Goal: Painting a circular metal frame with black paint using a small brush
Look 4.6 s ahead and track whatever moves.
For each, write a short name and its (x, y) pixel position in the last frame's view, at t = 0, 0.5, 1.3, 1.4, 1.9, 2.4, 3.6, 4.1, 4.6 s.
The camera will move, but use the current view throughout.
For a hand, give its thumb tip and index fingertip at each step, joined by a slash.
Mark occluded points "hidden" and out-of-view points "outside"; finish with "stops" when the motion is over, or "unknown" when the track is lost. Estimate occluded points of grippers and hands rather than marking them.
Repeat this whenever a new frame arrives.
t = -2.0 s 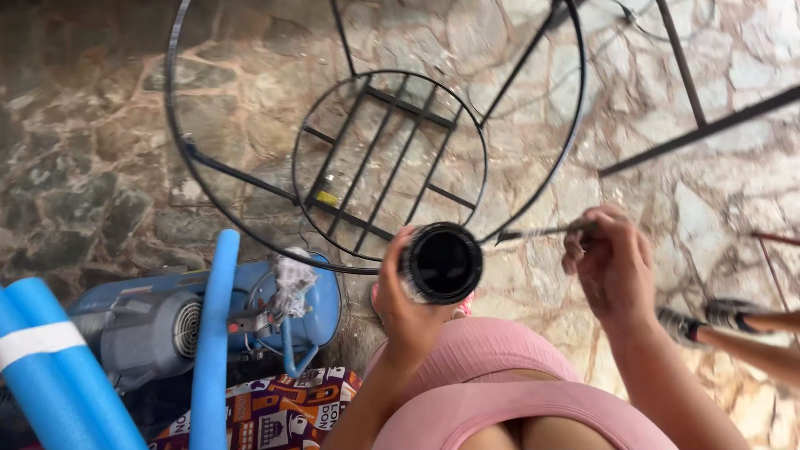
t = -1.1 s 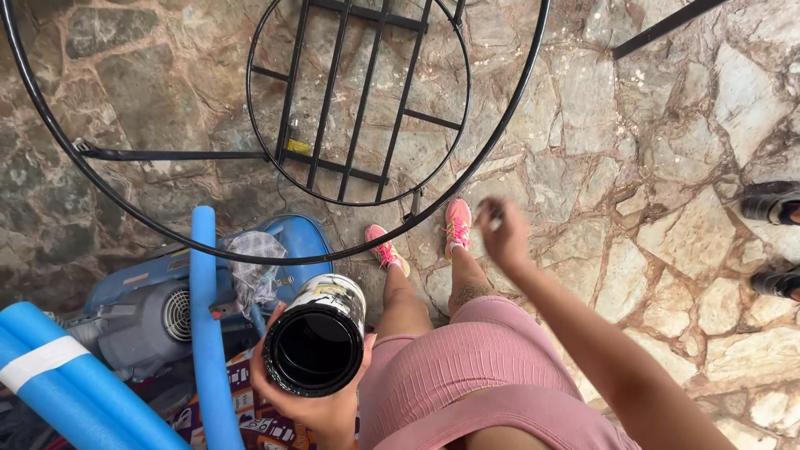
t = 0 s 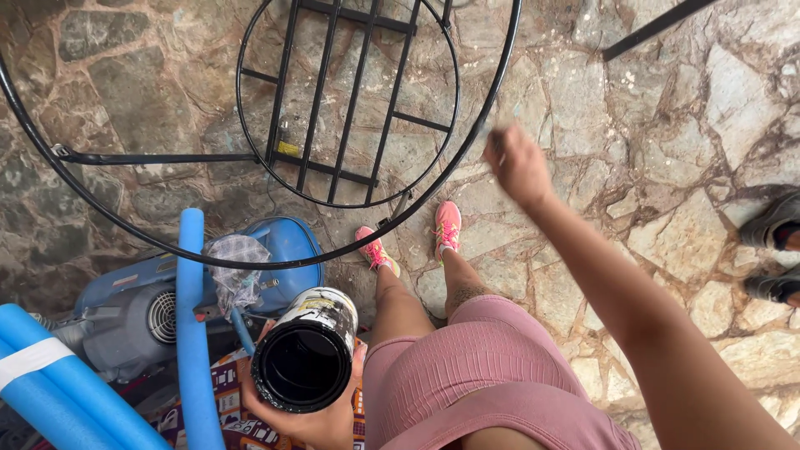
open can of black paint: (305, 355) (308, 353) (265, 354) (250, 349) (216, 321) (283, 279) (430, 213) (433, 207) (420, 247)
small paintbrush: (498, 138) (530, 85) (423, 224) (405, 230) (498, 129) (556, 70) (571, 21) (543, 73) (528, 112)
left hand: (366, 358)/(260, 362) (372, 352)/(264, 362) (323, 349)/(211, 362) (312, 344)/(200, 353) (272, 325)/(160, 317) (346, 276)/(231, 284) (488, 214)/(373, 220) (491, 211)/(377, 214) (478, 238)/(366, 259)
right hand: (486, 146)/(492, 139) (537, 92)/(535, 91) (427, 225)/(428, 223) (422, 226)/(423, 225) (509, 126)/(507, 129) (549, 67)/(546, 64) (563, 16)/(560, 18) (540, 78)/(535, 81) (523, 109)/(525, 99)

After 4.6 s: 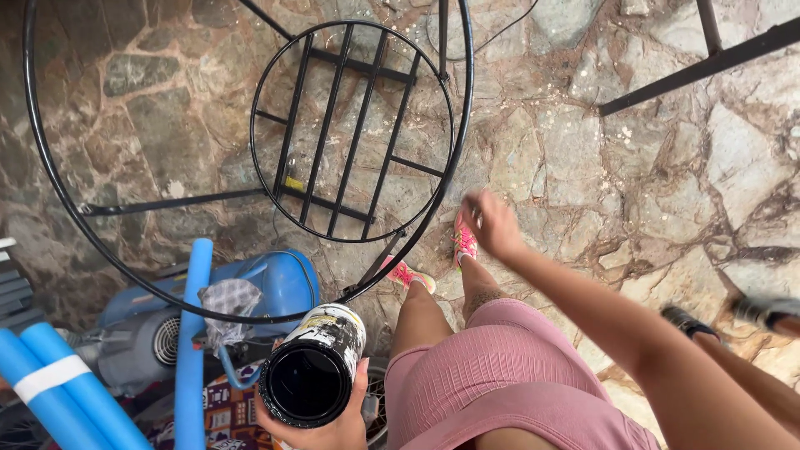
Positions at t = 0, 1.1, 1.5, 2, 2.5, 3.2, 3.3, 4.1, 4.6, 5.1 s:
open can of black paint: (311, 373) (263, 405) (218, 444) outside (213, 440) (296, 350) (303, 347) (325, 283) (324, 293) (341, 312)
small paintbrush: (468, 210) (460, 231) (408, 276) (384, 288) (432, 216) (480, 39) (487, 18) (501, 88) (493, 42) (495, 16)
left hand: (364, 364)/(263, 383) (316, 399)/(218, 411) (268, 429)/outside outside (255, 436)/(176, 441) (341, 338)/(255, 369) (350, 332)/(261, 371) (375, 273)/(276, 303) (375, 278)/(276, 317) (388, 298)/(296, 332)
right hand: (463, 207)/(465, 199) (471, 229)/(459, 224) (403, 270)/(405, 268) (386, 280)/(391, 280) (437, 208)/(442, 210) (490, 32)/(490, 36) (495, 16)/(497, 20) (502, 79)/(493, 91) (487, 43)/(486, 43) (507, 1)/(499, 9)

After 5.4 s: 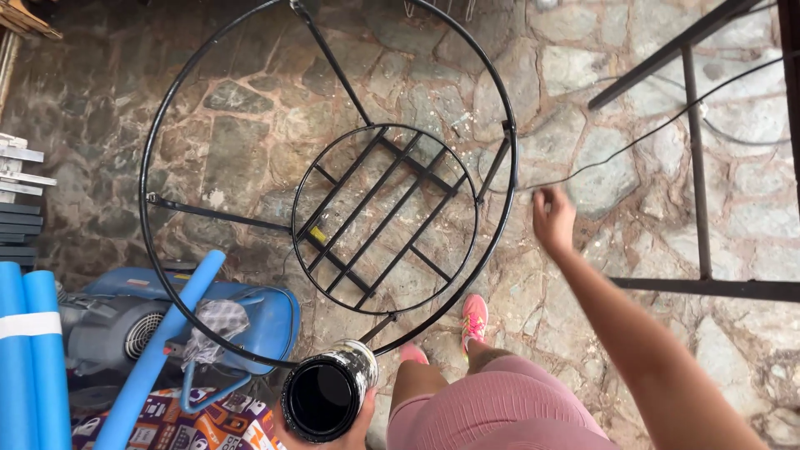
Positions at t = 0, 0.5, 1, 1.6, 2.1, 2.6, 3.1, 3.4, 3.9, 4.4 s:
open can of black paint: (326, 392) (303, 445) outside outside outside outside outside outside outside outside
small paintbrush: (535, 189) (462, 316) (414, 360) (515, 424) (652, 409) outside outside outside outside (250, 397)
left hand: (372, 392)/(283, 397) (344, 436)/outside outside outside outside outside outside outside outside outside
right hand: (541, 193)/(534, 194) (483, 304)/(474, 306) (444, 353)/(436, 352) (552, 427)/(539, 437) (708, 422)/(685, 419) outside outside outside outside (267, 384)/(260, 386)

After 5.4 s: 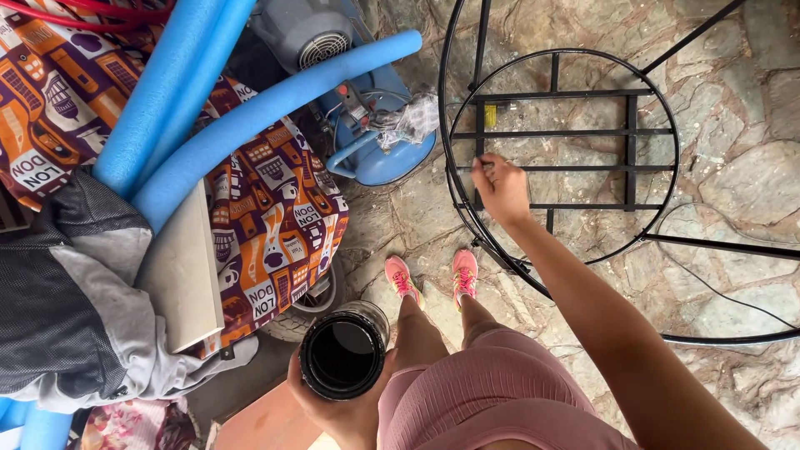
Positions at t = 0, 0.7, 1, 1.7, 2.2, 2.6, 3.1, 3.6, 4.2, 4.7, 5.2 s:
open can of black paint: (344, 352) (332, 360) (323, 389) (318, 381) (315, 387) (313, 365) (337, 347) (336, 317) (290, 157) (281, 89) (272, 79)
small paintbrush: (472, 169) (488, 208) (454, 133) (488, 222) (446, 90) (472, 170) (464, 39) (455, 87) (468, 90) (460, 100) outside
left hand: (391, 356)/(300, 353) (377, 356)/(293, 359) (365, 385)/(277, 397) (362, 379)/(276, 385) (361, 385)/(272, 392) (358, 362)/(271, 369) (383, 335)/(296, 344) (386, 307)/(295, 309) (324, 173)/(250, 136) (309, 111)/(249, 61) (301, 95)/(244, 57)
right hand: (478, 164)/(476, 165) (495, 203)/(498, 219) (451, 130)/(453, 129) (494, 199)/(498, 217) (453, 82)/(451, 91) (480, 151)/(483, 170) (468, 36)/(466, 44) (466, 67)/(465, 82) (482, 70)/(475, 91) (475, 80)/(467, 101) outside

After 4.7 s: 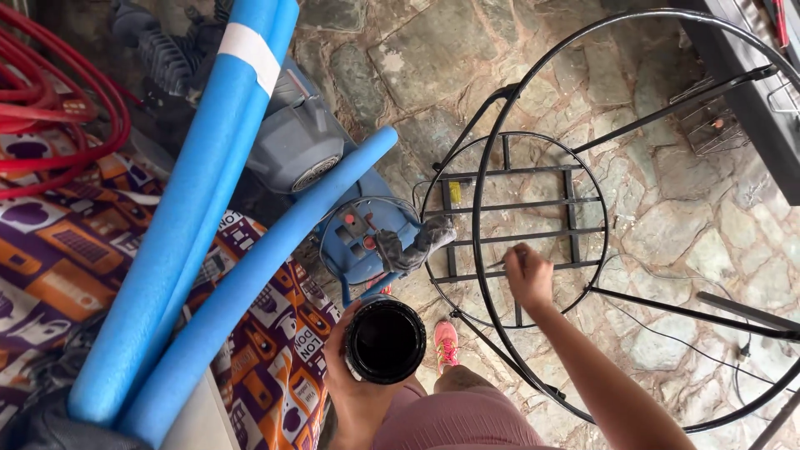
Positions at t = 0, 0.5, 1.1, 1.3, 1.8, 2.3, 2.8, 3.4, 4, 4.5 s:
open can of black paint: (384, 340) (368, 326) (354, 311) (356, 308) (351, 304) (375, 300) (419, 307) (499, 380) outside outside
small paintbrush: (501, 262) (518, 120) (520, 132) (508, 148) (518, 109) (487, 226) (533, 376) outside outside outside
left hand: (413, 354)/(346, 316) (400, 337)/(332, 304) (385, 323)/(320, 290) (388, 322)/(321, 283) (386, 314)/(319, 278) (406, 319)/(343, 270) (447, 333)/(392, 273) (530, 415)/(471, 345) outside/(537, 439) outside
right hand: (515, 246)/(508, 263) (540, 99)/(530, 108) (527, 118)/(517, 129) (531, 129)/(519, 144) (537, 95)/(528, 98) (496, 225)/(491, 230) (540, 382)/(538, 378) outside outside outside

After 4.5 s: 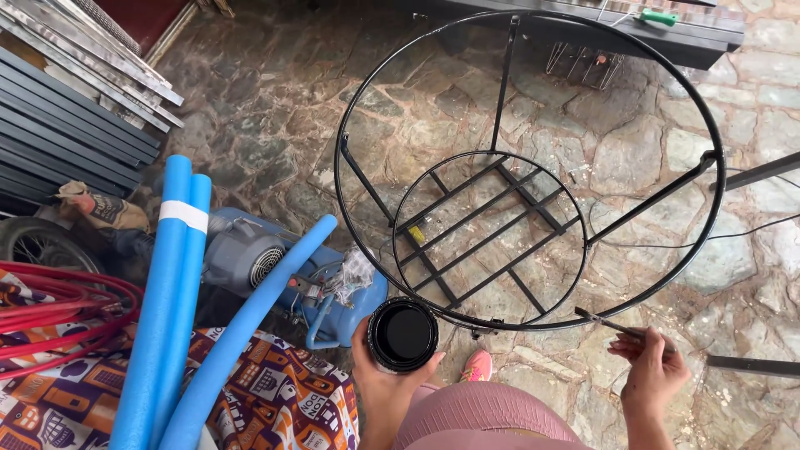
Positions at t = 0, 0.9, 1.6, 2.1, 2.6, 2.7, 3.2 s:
open can of black paint: (402, 335) (388, 300) (371, 272) (434, 291) (536, 352) (570, 370) (678, 384)
small paintbrush: (615, 326) (629, 339) (583, 403) outside outside outside outside
left hand: (437, 358)/(371, 317) (416, 325)/(363, 280) (387, 298)/(359, 237) (438, 325)/(435, 257) (546, 394)/(533, 316) (579, 409)/(562, 328) (687, 427)/(664, 342)
right hand: (652, 330)/(637, 331) (670, 358)/(649, 362) (618, 437)/(594, 434) outside outside outside outside

